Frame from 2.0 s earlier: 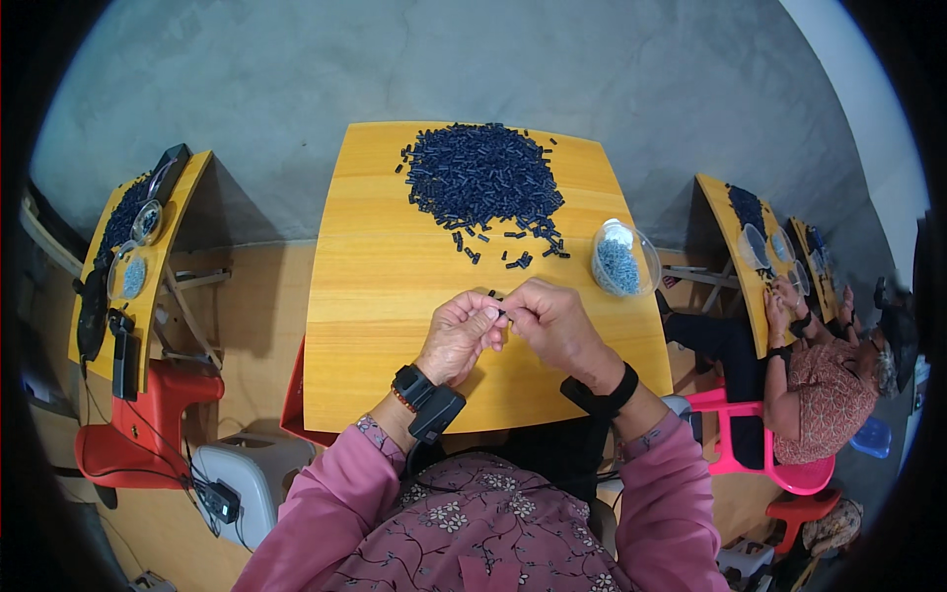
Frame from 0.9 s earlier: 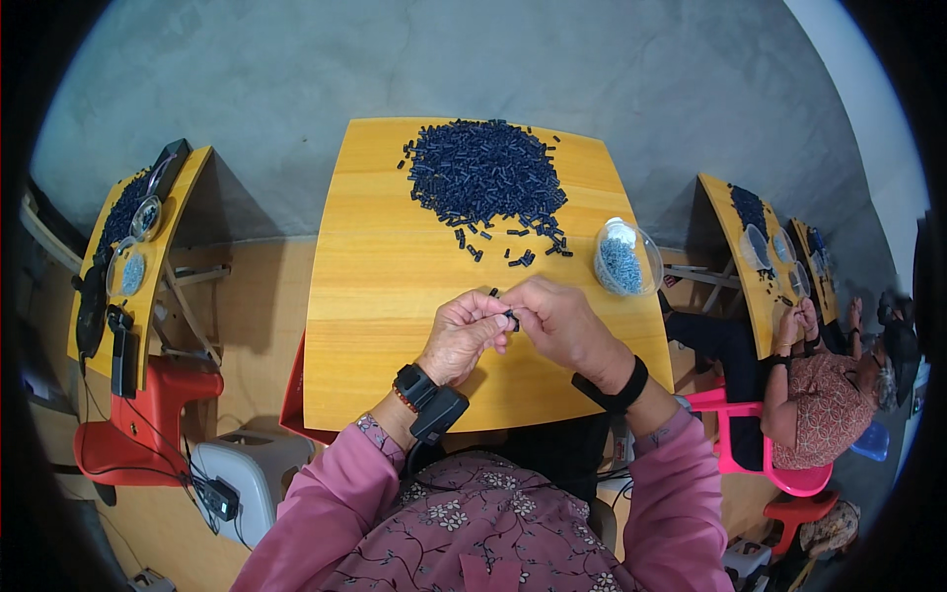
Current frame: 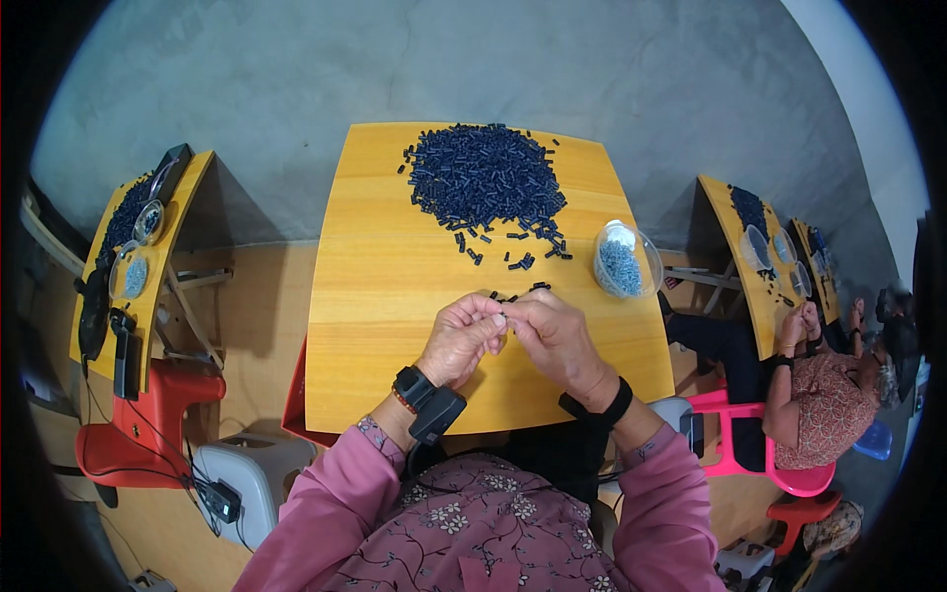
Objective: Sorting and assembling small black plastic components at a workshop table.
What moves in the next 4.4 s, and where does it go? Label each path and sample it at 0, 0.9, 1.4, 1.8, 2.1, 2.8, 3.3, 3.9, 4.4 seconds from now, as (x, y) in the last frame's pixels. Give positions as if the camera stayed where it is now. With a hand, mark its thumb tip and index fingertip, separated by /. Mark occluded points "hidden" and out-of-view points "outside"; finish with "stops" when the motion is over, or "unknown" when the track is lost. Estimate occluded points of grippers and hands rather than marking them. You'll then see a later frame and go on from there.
right hand: (519, 322)/(506, 306) (519, 330)/(519, 325) (516, 332)/(521, 330) (553, 272)/(547, 258) (532, 272)/(524, 264) (515, 264)/(513, 264) (507, 271)/(505, 270) (531, 305)/(525, 296) (528, 311)/(521, 304)

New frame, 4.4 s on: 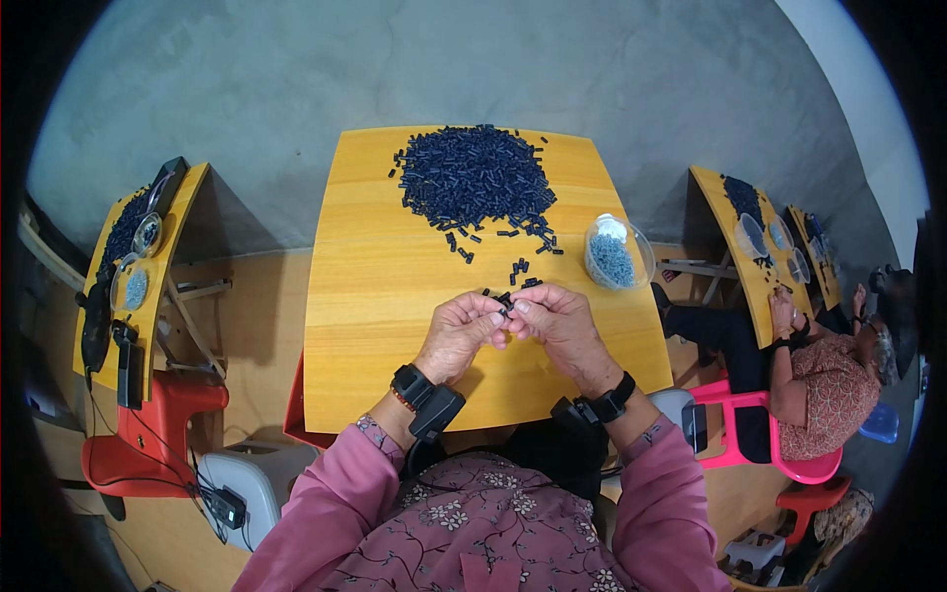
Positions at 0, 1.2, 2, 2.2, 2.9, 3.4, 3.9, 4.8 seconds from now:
right hand: (520, 307)/(514, 299) (518, 304)/(513, 303) (511, 311)/(512, 314) (512, 313)/(512, 317) (515, 317)/(511, 316) (511, 325)/(508, 312) (501, 331)/(509, 311) (502, 333)/(519, 324)

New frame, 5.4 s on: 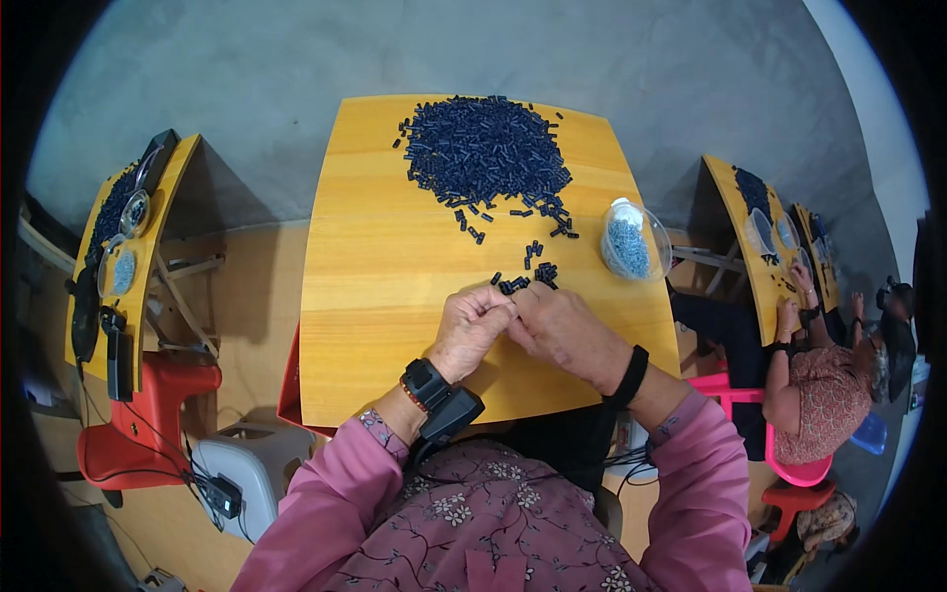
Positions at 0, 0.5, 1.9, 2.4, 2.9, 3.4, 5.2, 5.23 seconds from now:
small black plastic tube: hidden hidden hidden (553, 294) (538, 305) (500, 284) (497, 274) (498, 274)
left hand: (509, 309)/(513, 314) (505, 294)/(511, 298) (404, 308)/(404, 298) (499, 299)/(501, 290) (524, 304)/(529, 296) (493, 280)/(502, 277) (489, 273)/(495, 268) (489, 272)/(495, 267)
right hand: (511, 325)/(527, 314) (534, 334)/(543, 304) (560, 293)/(564, 285) (562, 298)/(571, 296) (549, 316)/(556, 308) (636, 247)/(639, 228) (564, 248)/(555, 240) (565, 249)/(557, 240)

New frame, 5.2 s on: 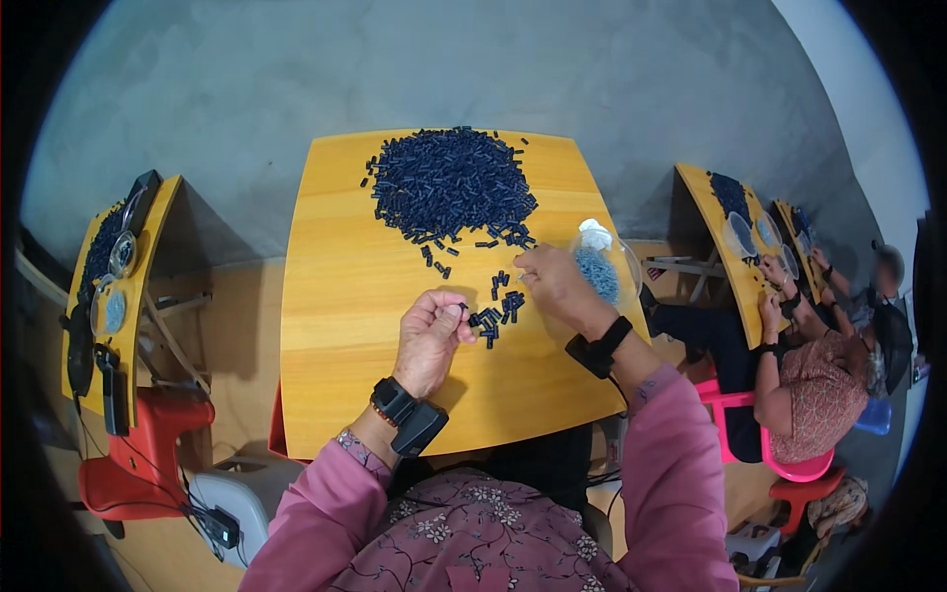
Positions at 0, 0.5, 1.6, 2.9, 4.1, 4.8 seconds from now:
small black plastic tube: (463, 306) hidden (467, 310) (472, 312) (474, 312) (482, 324)
right hand: (531, 276)/(522, 267) (545, 299)/(541, 292) (518, 316)/(516, 313) (486, 314)/(479, 306) (485, 314)/(484, 312) (494, 322)/(490, 321)

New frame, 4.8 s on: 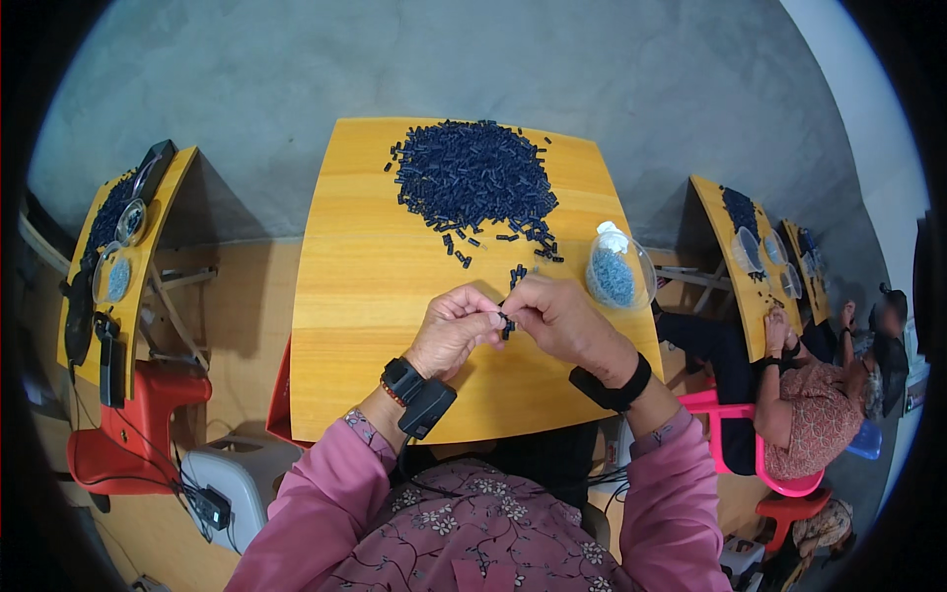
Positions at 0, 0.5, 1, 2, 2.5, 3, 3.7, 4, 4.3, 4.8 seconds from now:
small black plastic tube: (503, 315) (506, 317) (506, 314) (501, 308) (496, 308) (499, 309) (438, 273) (429, 271) (423, 267) (413, 260)
left hand: (496, 316)/(493, 313) (496, 314)/(494, 311) (497, 315)/(494, 312) (491, 312)/(490, 310) (489, 311)/(489, 309) (492, 310)/(489, 309) (443, 277)/(445, 267) (428, 274)/(428, 268) (404, 263)/(401, 256) unknown
right hand: (515, 314)/(512, 312) (517, 316)/(509, 314) (514, 312)/(512, 306) (514, 316)/(508, 308) (507, 326)/(504, 312) (509, 321)/(506, 315) (498, 236)/(494, 214) (475, 234)/(462, 210) (477, 253)/(460, 227) (498, 301)/(479, 277)

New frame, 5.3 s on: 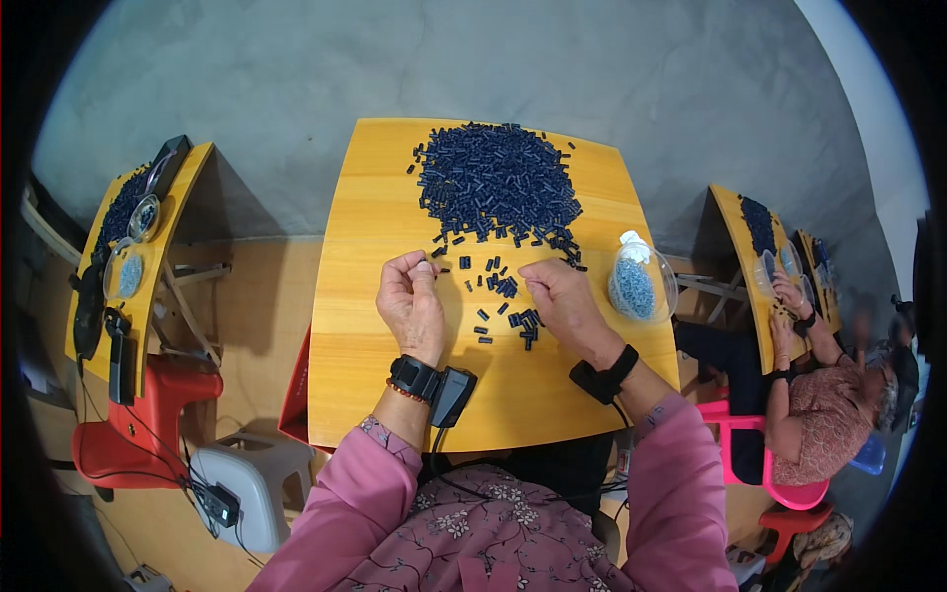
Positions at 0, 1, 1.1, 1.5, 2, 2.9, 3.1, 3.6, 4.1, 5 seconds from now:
small black plastic tube: (426, 259) (370, 254) (391, 252) hidden hidden (454, 257) (444, 271) (462, 284) (477, 290) (488, 301)
small black plastic tube: hidden hidden hidden (461, 417) (486, 352) (523, 354) (528, 350) (515, 352) (525, 332) hidden
left hand: (425, 263)/(424, 257) (364, 260)/(358, 253) (385, 254)/(383, 247) (408, 234)/(409, 228) (473, 255)/(476, 250) (452, 260)/(451, 252) (442, 272)/(444, 261) (458, 286)/(459, 279) (473, 290)/(476, 284) (482, 302)/(485, 296)
right hand: (533, 283)/(528, 273) (492, 287)/(490, 285) (496, 289)/(496, 284) (469, 419)/(469, 411) (489, 357)/(489, 351) (521, 363)/(522, 355) (530, 355)/(525, 342) (518, 356)/(513, 343) (531, 338)/(523, 325) (507, 298)/(500, 289)

